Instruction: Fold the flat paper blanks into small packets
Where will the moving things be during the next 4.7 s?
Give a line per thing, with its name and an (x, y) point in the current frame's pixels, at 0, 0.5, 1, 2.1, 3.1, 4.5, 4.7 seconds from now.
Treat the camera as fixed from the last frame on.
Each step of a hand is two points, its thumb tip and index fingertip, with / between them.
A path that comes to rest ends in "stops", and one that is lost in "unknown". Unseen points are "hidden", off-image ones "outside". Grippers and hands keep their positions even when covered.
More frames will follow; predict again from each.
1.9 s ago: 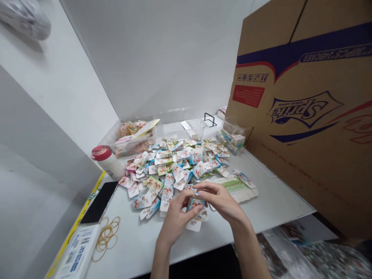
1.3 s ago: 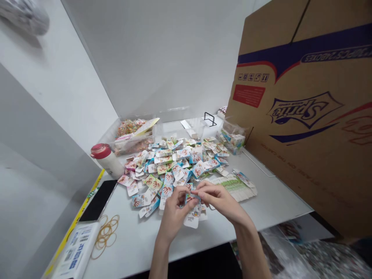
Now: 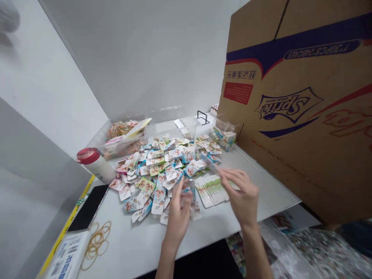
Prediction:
blue printed paper packet: (210, 165) (172, 196) (184, 204) (190, 208) (186, 205) (185, 198) (181, 197)
left hand: (188, 191)/(184, 176) (181, 197)/(182, 185) (198, 213)/(197, 200) (198, 208)/(199, 208) (193, 204)/(188, 194) (172, 209)/(177, 191) (170, 208)/(175, 188)
right hand: (221, 178)/(216, 174) (184, 201)/(177, 195) (186, 194)/(186, 201) (198, 190)/(195, 201) (191, 195)/(191, 195) (185, 199)/(185, 185) (181, 194)/(185, 183)

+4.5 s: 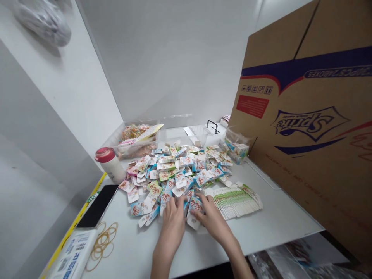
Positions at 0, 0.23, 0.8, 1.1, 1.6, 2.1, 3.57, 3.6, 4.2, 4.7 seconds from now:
green printed paper packet: hidden (249, 192) (247, 191) (248, 190) (187, 194) (186, 208) (192, 210) (192, 210) (192, 211) (197, 212)
left hand: (180, 219)/(186, 200) (178, 217)/(184, 197) (202, 237)/(202, 235) (201, 236)/(200, 235) (191, 204)/(192, 192) (181, 206)/(198, 212) (200, 212)/(200, 211) (200, 212)/(200, 212) (201, 215)/(201, 212) (198, 213)/(201, 216)
right hand: (194, 209)/(194, 195) (190, 204)/(194, 192) (250, 196)/(251, 189) (252, 194)/(249, 190) (196, 213)/(190, 207) (189, 210)/(189, 197) (196, 213)/(195, 202) (196, 213)/(195, 202) (192, 224)/(198, 214) (204, 200)/(200, 205)

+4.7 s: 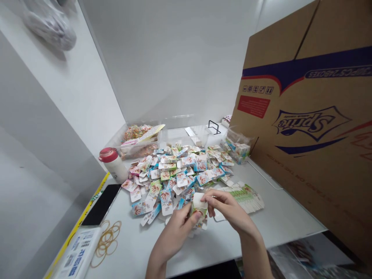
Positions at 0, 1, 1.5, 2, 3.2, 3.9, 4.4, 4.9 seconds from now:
left hand: (200, 211)/(203, 215) (204, 213)/(202, 205) (201, 211)/(193, 197) (196, 204)/(189, 197) (194, 222)/(185, 193) (183, 206)/(179, 188) (181, 197)/(176, 187) (178, 208)/(167, 200)
right hand: (205, 199)/(202, 204) (203, 200)/(202, 200) (199, 201)/(204, 204) (202, 201)/(197, 195) (200, 187)/(202, 169) (195, 211)/(192, 178) (192, 201)/(194, 173) (211, 201)/(212, 186)

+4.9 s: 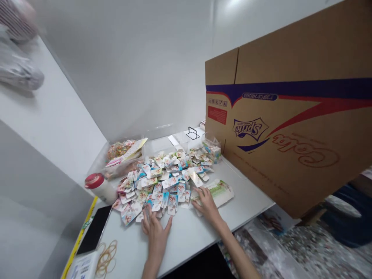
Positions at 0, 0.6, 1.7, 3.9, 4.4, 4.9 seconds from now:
white paper strip: (175, 143) (175, 143) (175, 143) (173, 139) (137, 125) (131, 150)
left hand: (167, 214)/(157, 209) (165, 192)/(163, 186) (191, 206)/(193, 195) (181, 189)/(182, 188) (182, 191)/(184, 190) (181, 194)/(183, 190)
right hand: (194, 201)/(193, 188) (198, 188)/(193, 182) (203, 173)/(207, 163) (172, 141)/(174, 140) (147, 135)/(141, 132) (158, 148)/(158, 145)

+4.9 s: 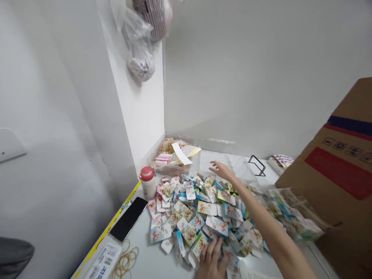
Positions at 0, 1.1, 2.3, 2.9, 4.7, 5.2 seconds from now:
pile of folded paper packets: (202, 212) (207, 216) (207, 212) (209, 219) (212, 221) (212, 218)
left hand: (226, 261)/(229, 254) outside/(230, 271) (198, 241)/(196, 220) (205, 238)/(207, 226) (210, 256)/(220, 252) (217, 271)/(225, 265)
right hand: (210, 168)/(210, 164) (219, 178)/(220, 170) (222, 261)/(220, 227) (247, 235)/(245, 224) unknown

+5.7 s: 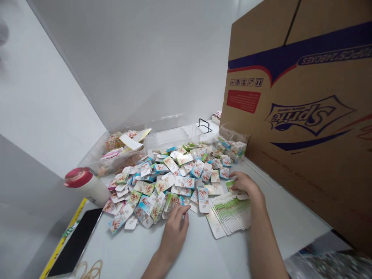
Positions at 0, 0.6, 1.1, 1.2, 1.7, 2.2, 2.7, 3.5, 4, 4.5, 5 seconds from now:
green printed paper packet: (235, 189) (168, 203) (167, 205) (166, 206) (170, 209) (162, 207) (168, 208) (173, 212) stops
left hand: (186, 215)/(191, 208) (182, 215)/(177, 196) (171, 203)/(175, 206) (170, 203)/(175, 202) (162, 205)/(170, 194) (165, 206)/(168, 200) (177, 211)/(178, 197) (175, 206)/(180, 200) (177, 210)/(168, 199) (178, 211)/(174, 206) (177, 210)/(166, 201)
right hand: (236, 185)/(229, 176) (176, 203)/(166, 189) (171, 192)/(168, 195) (170, 194)/(166, 194) (169, 205)/(166, 199) (168, 205)/(165, 197) (168, 206)/(171, 203) (176, 193)/(173, 192) (175, 202)/(173, 193) (177, 202)/(177, 202) (174, 207)/(176, 203)

